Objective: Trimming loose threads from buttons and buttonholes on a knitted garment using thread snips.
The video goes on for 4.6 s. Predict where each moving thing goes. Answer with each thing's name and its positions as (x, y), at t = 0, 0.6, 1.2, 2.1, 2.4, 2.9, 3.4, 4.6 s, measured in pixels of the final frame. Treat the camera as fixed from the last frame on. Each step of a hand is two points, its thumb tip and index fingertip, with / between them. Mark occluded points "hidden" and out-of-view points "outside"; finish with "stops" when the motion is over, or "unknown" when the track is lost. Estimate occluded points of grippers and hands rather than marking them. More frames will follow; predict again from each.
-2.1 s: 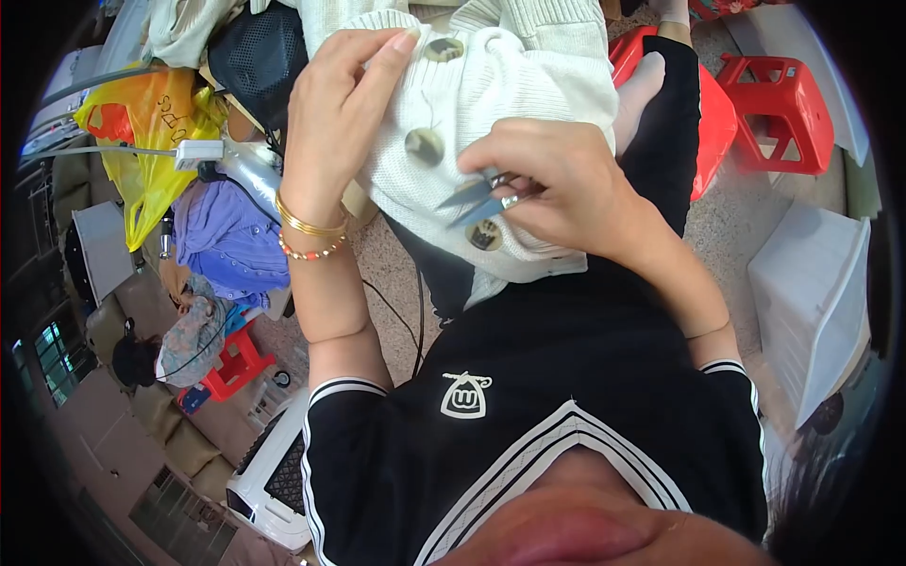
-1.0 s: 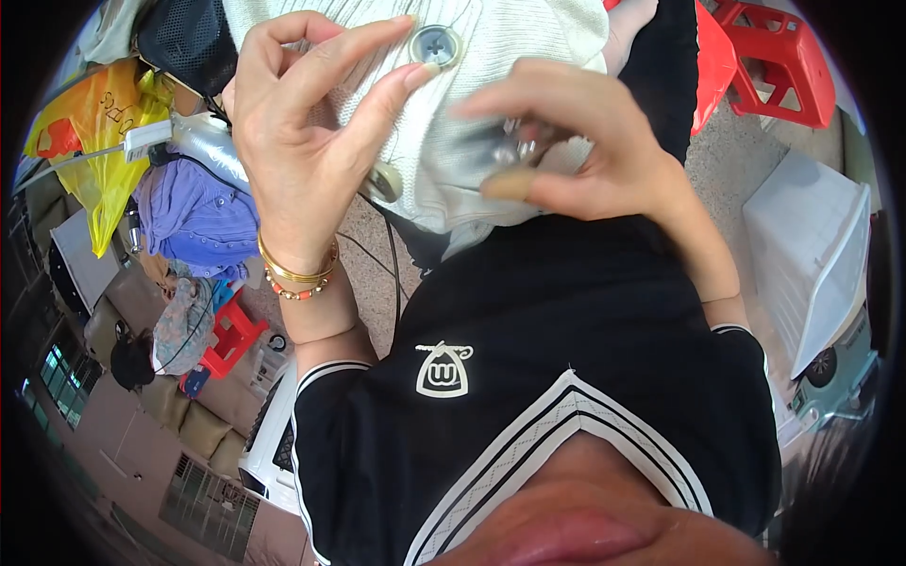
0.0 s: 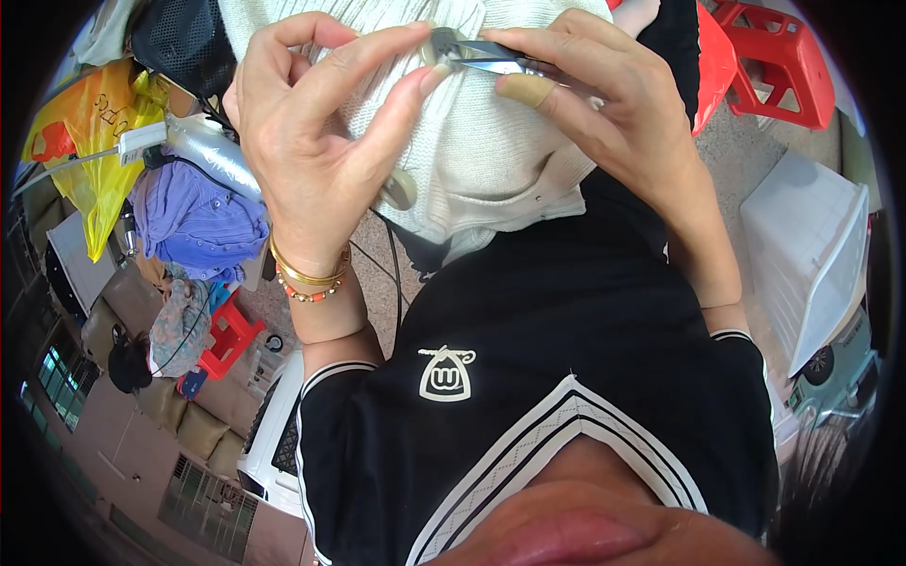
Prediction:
white knitted cardigan with buttons: (467, 120) (473, 119) (473, 123) (478, 123) (490, 120) (499, 123) stops
metal thread snips: (510, 59) (497, 54) (546, 58) (594, 65) (526, 50) (557, 36) (588, 19) (680, 49)
left hand: (413, 91)/(412, 35) (412, 87)/(410, 32) (413, 81)/(415, 28) (419, 86)/(410, 50) (426, 78)/(424, 50) (425, 75)/(439, 50) (443, 57)/(455, 19) (413, 74)/(418, 60)
right hand: (515, 89)/(495, 21) (503, 83)/(484, 25) (522, 93)/(513, 33) (538, 89)/(526, 3) (523, 51)/(484, 1) (521, 46)/(519, 25) (503, 19)/(514, 4) (616, 19)/(624, 4)

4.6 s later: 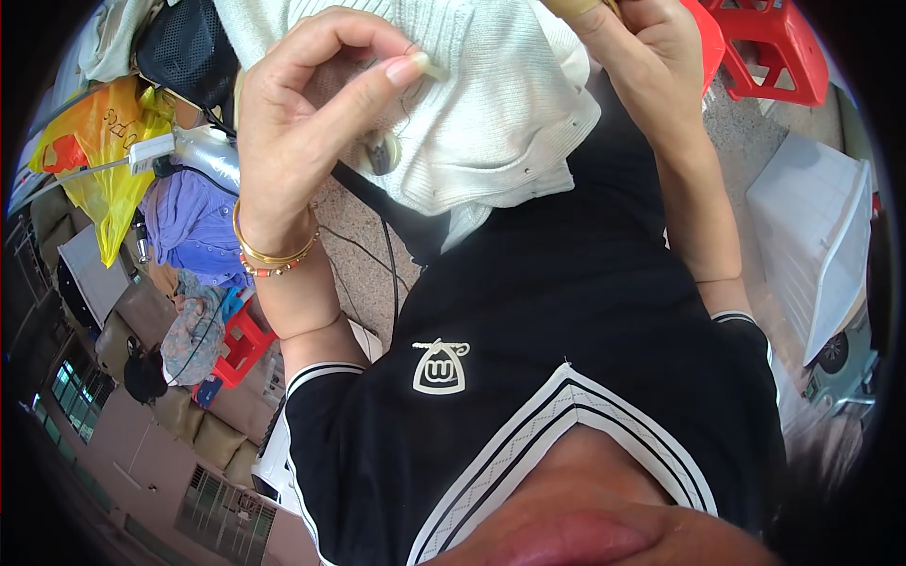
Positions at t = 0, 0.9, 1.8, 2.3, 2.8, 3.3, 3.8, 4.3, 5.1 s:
white knitted cardigan with buttons: (467, 106) (454, 129) (457, 120) (461, 125) (467, 122) (461, 132) (450, 133) (452, 138) (466, 124)
metal thread snips: (612, 7) (502, 58) (521, 38) (505, 61) (513, 63) (517, 62) (494, 75) (479, 80) (512, 40)
left hand: (386, 71)/(390, 59) (390, 69)/(387, 51) (381, 70)/(388, 56) (388, 68)/(395, 53) (379, 68)/(387, 53) (380, 85)/(386, 72) (376, 72)/(379, 59) (383, 58)/(382, 47) (394, 77)/(366, 10)
right hand: outside (492, 80)/(482, 37) (504, 61)/(498, 24) (506, 91)/(495, 37) (509, 95)/(484, 57) (509, 95)/(490, 44) (506, 110)/(487, 40) (505, 116)/(480, 49) (511, 64)/(513, 15)

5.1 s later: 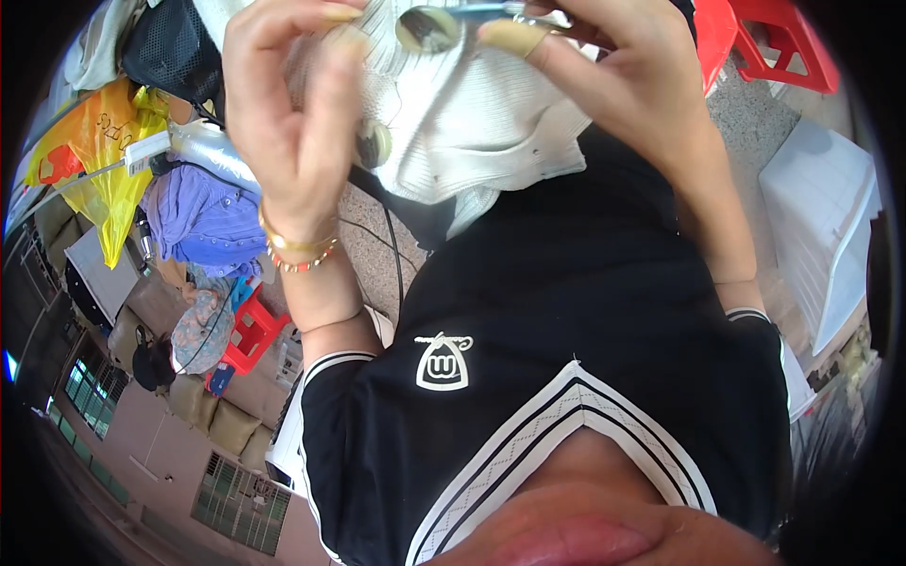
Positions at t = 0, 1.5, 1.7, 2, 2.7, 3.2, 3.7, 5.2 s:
white knitted cardigan with buttons: (460, 106) (426, 51) (412, 38) (373, 63) (413, 51) (394, 81) (400, 114) (414, 94)
metal thread snips: (507, 13) (581, 116) (576, 111) outside (280, 21) (306, 4) (333, 97) (408, 35)
left hand: (377, 60)/outside (234, 124)/(232, 71) (211, 134)/(223, 77) (216, 112)/(239, 61) (241, 81)/(270, 40) (206, 101)/(227, 50) (187, 107)/(207, 61) (221, 88)/(217, 74)
right hand: (507, 39)/outside (558, 146)/(550, 113) (558, 146)/(539, 94) (436, 35)/outside (308, 38)/(234, 33) (316, 42)/(245, 13) (372, 108)/(293, 75) (435, 59)/(359, 22)

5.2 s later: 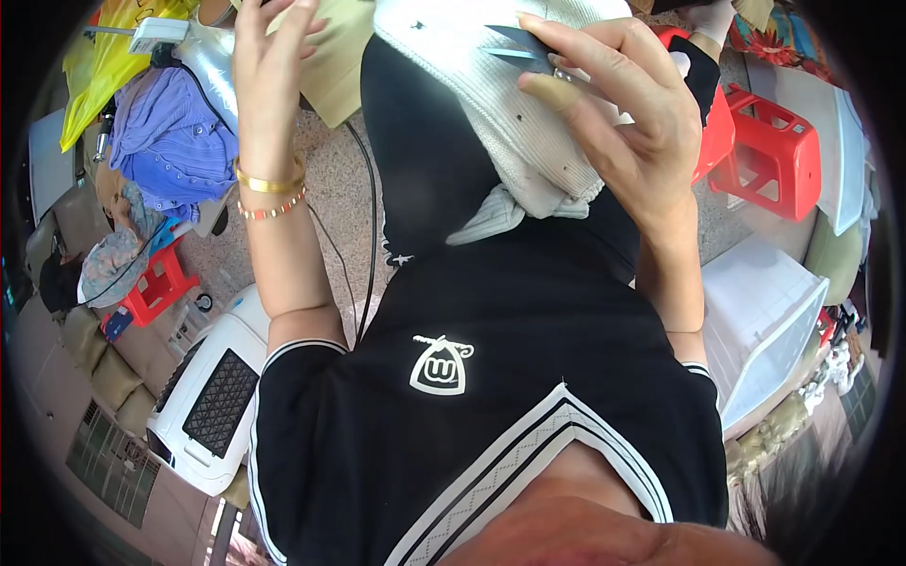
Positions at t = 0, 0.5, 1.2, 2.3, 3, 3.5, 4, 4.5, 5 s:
white knitted cardigan with buttons: (517, 106) (509, 97) (522, 102) (486, 101) (492, 101) (504, 108) (504, 131) (513, 121) (522, 74)
metal thread snips: (545, 58) (503, 34) (529, 26) (481, 28) (455, 18) (539, 63) (596, 106) (573, 178) (569, 169)
left hand: outside (444, 77)/outside (408, 47)/(392, 6) (353, 39)/(373, 20) (353, 35)/(373, 8) (337, 33)/(355, 11) (276, 16)/outside outside outside
right hand: (542, 87)/(526, 23) (510, 77)/outside (522, 56)/outside (492, 63)/outside (471, 41)/outside (486, 34)/outside (576, 134)/(583, 64) (558, 190)/(559, 158) (587, 164)/(581, 141)

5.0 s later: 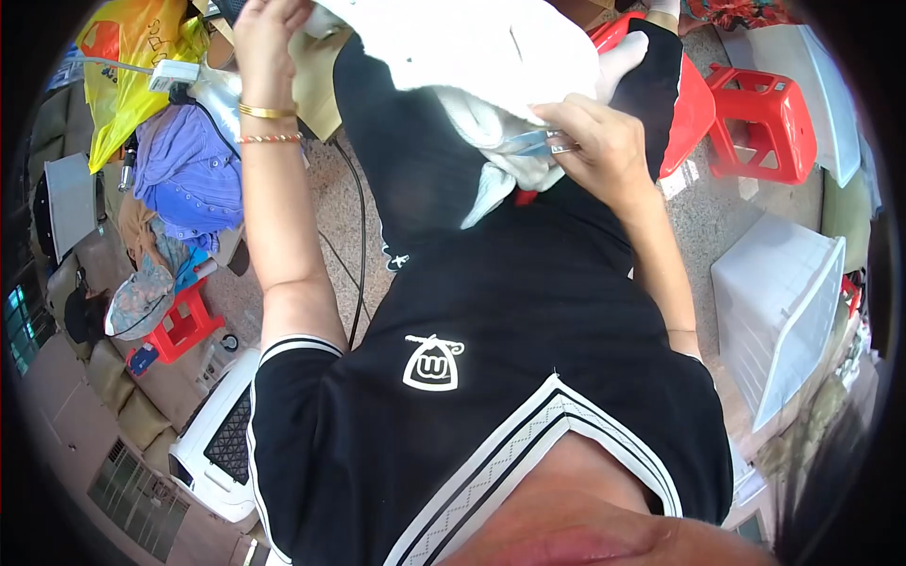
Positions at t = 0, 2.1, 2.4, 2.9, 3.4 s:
white knitted cardigan with buttons: (474, 64) (484, 89) (496, 61) (792, 109) (704, 187)
metal thread snips: (538, 143) (474, 77) (556, 132) (721, 131) (839, 162)
left hand: outside (411, 71)/(404, 59) (429, 86)/(447, 20) (603, 116)/outside (686, 183)/(701, 166)
right hand: (557, 137)/(542, 113) (483, 93)/(471, 54) (542, 144)/(551, 99) unknown

